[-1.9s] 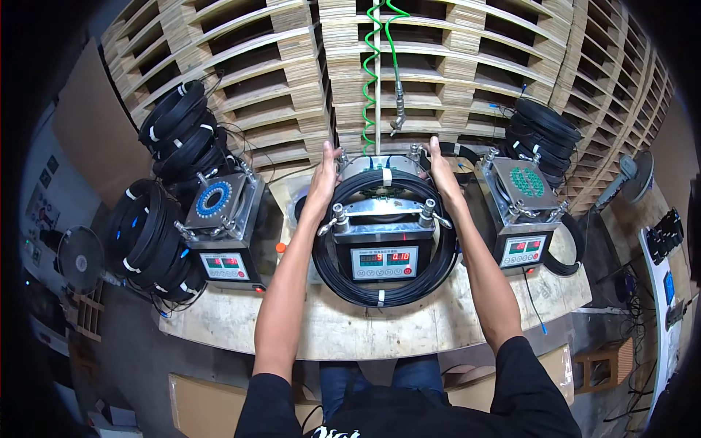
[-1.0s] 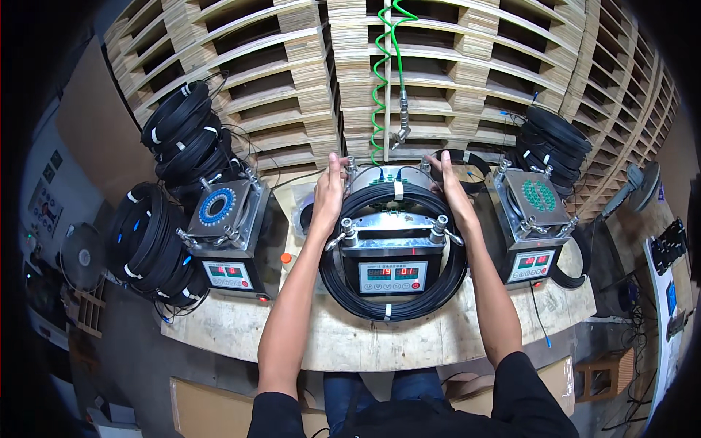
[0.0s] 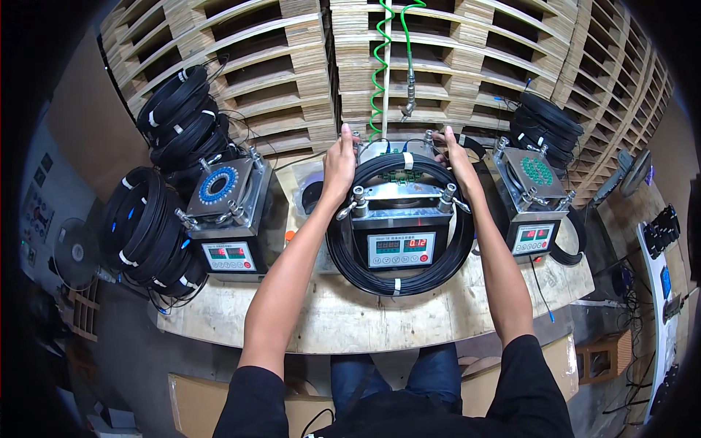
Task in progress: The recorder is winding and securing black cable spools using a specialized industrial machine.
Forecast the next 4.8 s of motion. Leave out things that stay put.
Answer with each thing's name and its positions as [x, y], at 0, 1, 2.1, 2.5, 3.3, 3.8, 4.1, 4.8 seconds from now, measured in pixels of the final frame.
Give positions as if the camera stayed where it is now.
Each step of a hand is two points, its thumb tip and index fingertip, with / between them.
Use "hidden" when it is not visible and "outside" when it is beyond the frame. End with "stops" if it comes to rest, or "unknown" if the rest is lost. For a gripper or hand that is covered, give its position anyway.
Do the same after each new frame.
left hand: [343, 126]/[356, 144] [336, 130]/[350, 147] [363, 140]/[352, 128] [362, 140]/[348, 135] [360, 139]/[346, 139] [362, 142]/[347, 135] [358, 142]/[341, 137] [347, 135]/[339, 136]

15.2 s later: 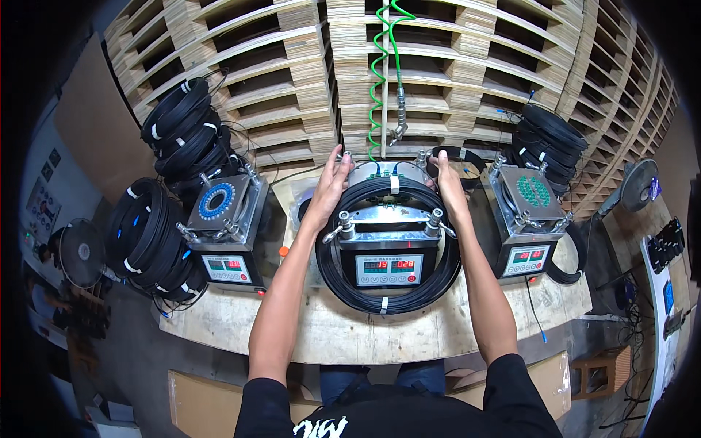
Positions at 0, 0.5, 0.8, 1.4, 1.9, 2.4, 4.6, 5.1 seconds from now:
left hand: [345, 156]/[342, 148] [341, 155]/[337, 151] [345, 157]/[337, 148] [340, 154]/[325, 145] [336, 154]/[333, 149] [334, 154]/[338, 149] [336, 157]/[345, 158] [330, 158]/[336, 157]
right hand: [444, 151]/[428, 159] [445, 151]/[430, 154] [443, 150]/[429, 158] [447, 152]/[430, 157] [444, 153]/[426, 157] [443, 154]/[429, 158] [417, 154]/[431, 142] [409, 133]/[404, 152]

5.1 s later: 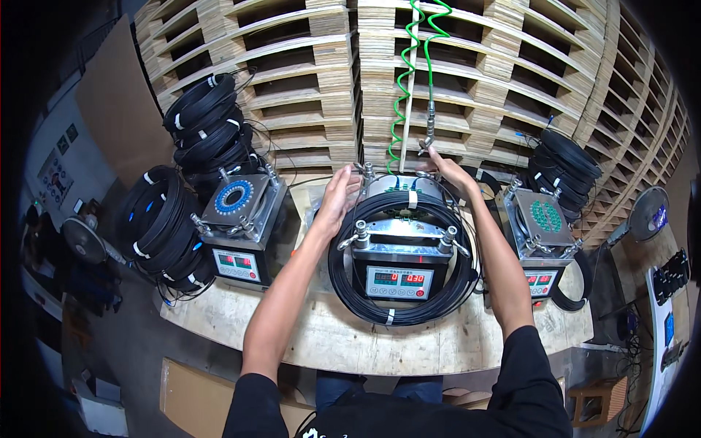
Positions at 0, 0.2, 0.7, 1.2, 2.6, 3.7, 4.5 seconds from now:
left hand: [350, 168]/[356, 167] [357, 166]/[357, 164] [360, 156]/[367, 160] [366, 153]/[385, 169] [357, 242]/[349, 257] [377, 243]/[351, 208] [377, 239]/[353, 207]
right hand: [429, 150]/[422, 168] [450, 174]/[448, 173] [453, 191]/[460, 179] [450, 193]/[462, 180] [463, 197]/[466, 188] [458, 250]/[472, 244] [414, 238]/[430, 235]

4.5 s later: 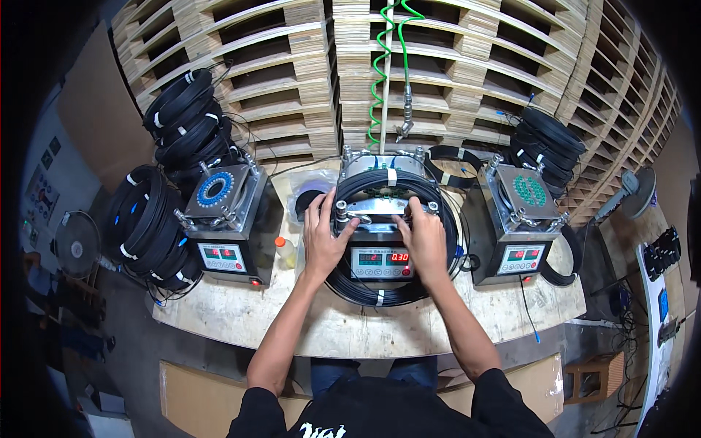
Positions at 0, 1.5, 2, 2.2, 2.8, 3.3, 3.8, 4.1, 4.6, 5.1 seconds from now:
black cable coil with white tape: [387, 238] [387, 238] [382, 237] [383, 237] [384, 236] [384, 237] [385, 237] [387, 216] [377, 351] [375, 348]
left hand: [357, 219]/[332, 189] [347, 138]/[347, 137] [375, 141]/[373, 142] [386, 157]/[385, 154] [382, 171]/[384, 164] [383, 192]/[377, 165] [366, 188]/[369, 166] [367, 162]/[371, 135] [363, 307]/[359, 292] [363, 305]/[361, 296]
right hand: [395, 216]/[411, 212] [423, 147]/[423, 145] [394, 166]/[389, 158] [391, 165]/[392, 156] [409, 165]/[400, 156] [430, 179]/[415, 167] [413, 190]/[413, 172] [419, 164]/[418, 145] [395, 306]/[400, 301] [393, 308]/[396, 297]

